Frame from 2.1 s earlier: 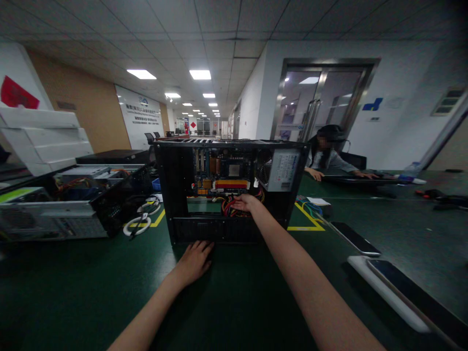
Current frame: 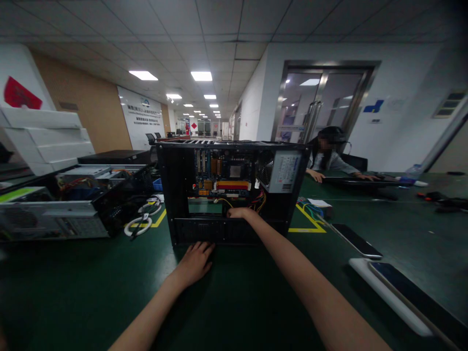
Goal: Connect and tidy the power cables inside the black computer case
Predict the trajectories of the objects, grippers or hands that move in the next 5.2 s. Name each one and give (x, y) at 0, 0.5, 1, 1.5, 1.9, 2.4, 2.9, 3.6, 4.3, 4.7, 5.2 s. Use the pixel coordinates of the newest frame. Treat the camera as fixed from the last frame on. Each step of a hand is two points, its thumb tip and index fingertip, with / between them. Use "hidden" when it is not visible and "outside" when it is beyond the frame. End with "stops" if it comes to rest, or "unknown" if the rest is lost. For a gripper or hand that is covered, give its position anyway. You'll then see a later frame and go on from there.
red, yellow and black power cable bundle: (241, 209) (241, 208) (242, 208) (233, 210) (231, 209) (232, 208) (232, 208) (231, 209) (231, 209) (239, 209) (241, 207)
right hand: (231, 223)/(229, 224) (233, 225)/(231, 225) (231, 223)/(231, 221) (225, 208)/(227, 207) (234, 203)/(234, 201) (235, 202)/(235, 201) (235, 201)/(235, 200) (236, 200)/(235, 199) (233, 199)/(233, 200) (234, 200)/(234, 200) (227, 217)/(226, 217)

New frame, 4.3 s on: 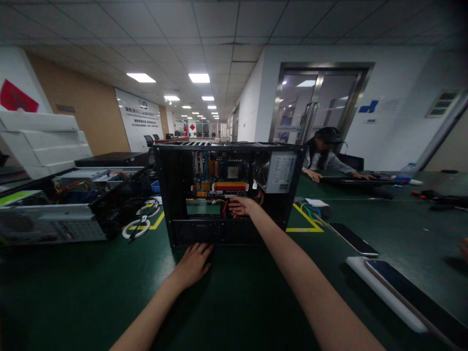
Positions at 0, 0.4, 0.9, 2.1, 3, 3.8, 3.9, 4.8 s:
red, yellow and black power cable bundle: (230, 210) (238, 210) (240, 208) (240, 209) (230, 211) stops
right hand: (231, 200)/(231, 201) (232, 201)/(232, 201) (226, 218)/(225, 218) (229, 225)/(228, 225) (224, 206)/(224, 204) (234, 203)/(232, 203) (234, 203)/(231, 203) (234, 201)/(233, 199)

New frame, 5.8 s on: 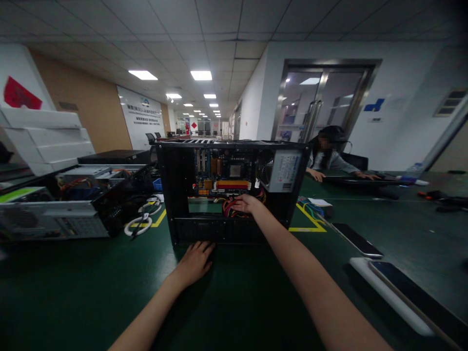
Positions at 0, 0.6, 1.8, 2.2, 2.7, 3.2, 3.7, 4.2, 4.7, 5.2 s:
red, yellow and black power cable bundle: (231, 209) (238, 209) (241, 208) (241, 208) (242, 208) (237, 208) (232, 210) stops
right hand: (236, 200)/(235, 198) (233, 203)/(233, 202) (231, 223)/(229, 224) (233, 225)/(233, 226) (234, 225)/(233, 223) (228, 217)/(227, 215) (228, 206)/(228, 202) (236, 203)/(235, 201) (236, 202)/(235, 200) (236, 200)/(236, 197)

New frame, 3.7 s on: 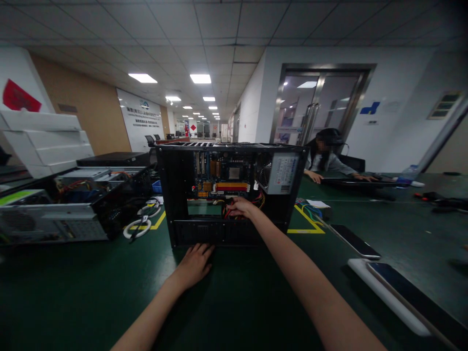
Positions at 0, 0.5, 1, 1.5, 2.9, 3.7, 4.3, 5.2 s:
red, yellow and black power cable bundle: (231, 212) (230, 211) (231, 211) (231, 211) (239, 211) stops
right hand: (227, 208)/(228, 204) (235, 205)/(235, 203) (235, 204)/(235, 202) (235, 202)/(235, 199) (234, 198)/(235, 198) (228, 223)/(228, 223) (232, 227)/(231, 230) (233, 226)/(231, 224)

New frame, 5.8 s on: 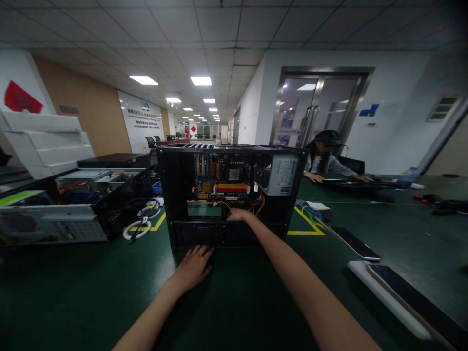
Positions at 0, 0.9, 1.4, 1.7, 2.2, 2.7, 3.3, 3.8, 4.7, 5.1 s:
right hand: (228, 223)/(229, 222) (235, 204)/(236, 203) (236, 205)/(234, 206) (236, 204)/(235, 205) (236, 204)/(234, 203) (235, 204)/(235, 202) (234, 203)/(233, 204) (232, 203)/(233, 204) (231, 228)/(231, 229) (231, 227)/(231, 227)

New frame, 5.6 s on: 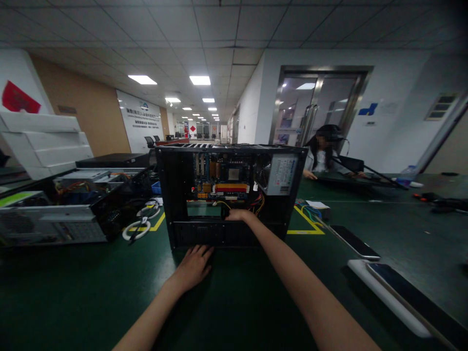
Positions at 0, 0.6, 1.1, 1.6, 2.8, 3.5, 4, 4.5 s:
red, yellow and black power cable bundle: (240, 211) (231, 212) (231, 213) (231, 211) (231, 211) (231, 211) (237, 212) (240, 210)
right hand: (226, 222)/(228, 223) (227, 202)/(225, 207) (234, 206)/(232, 205) (236, 205)/(234, 204) (236, 205)/(234, 201) (232, 203)/(231, 202) (232, 202)/(232, 203) (227, 219)/(229, 220)

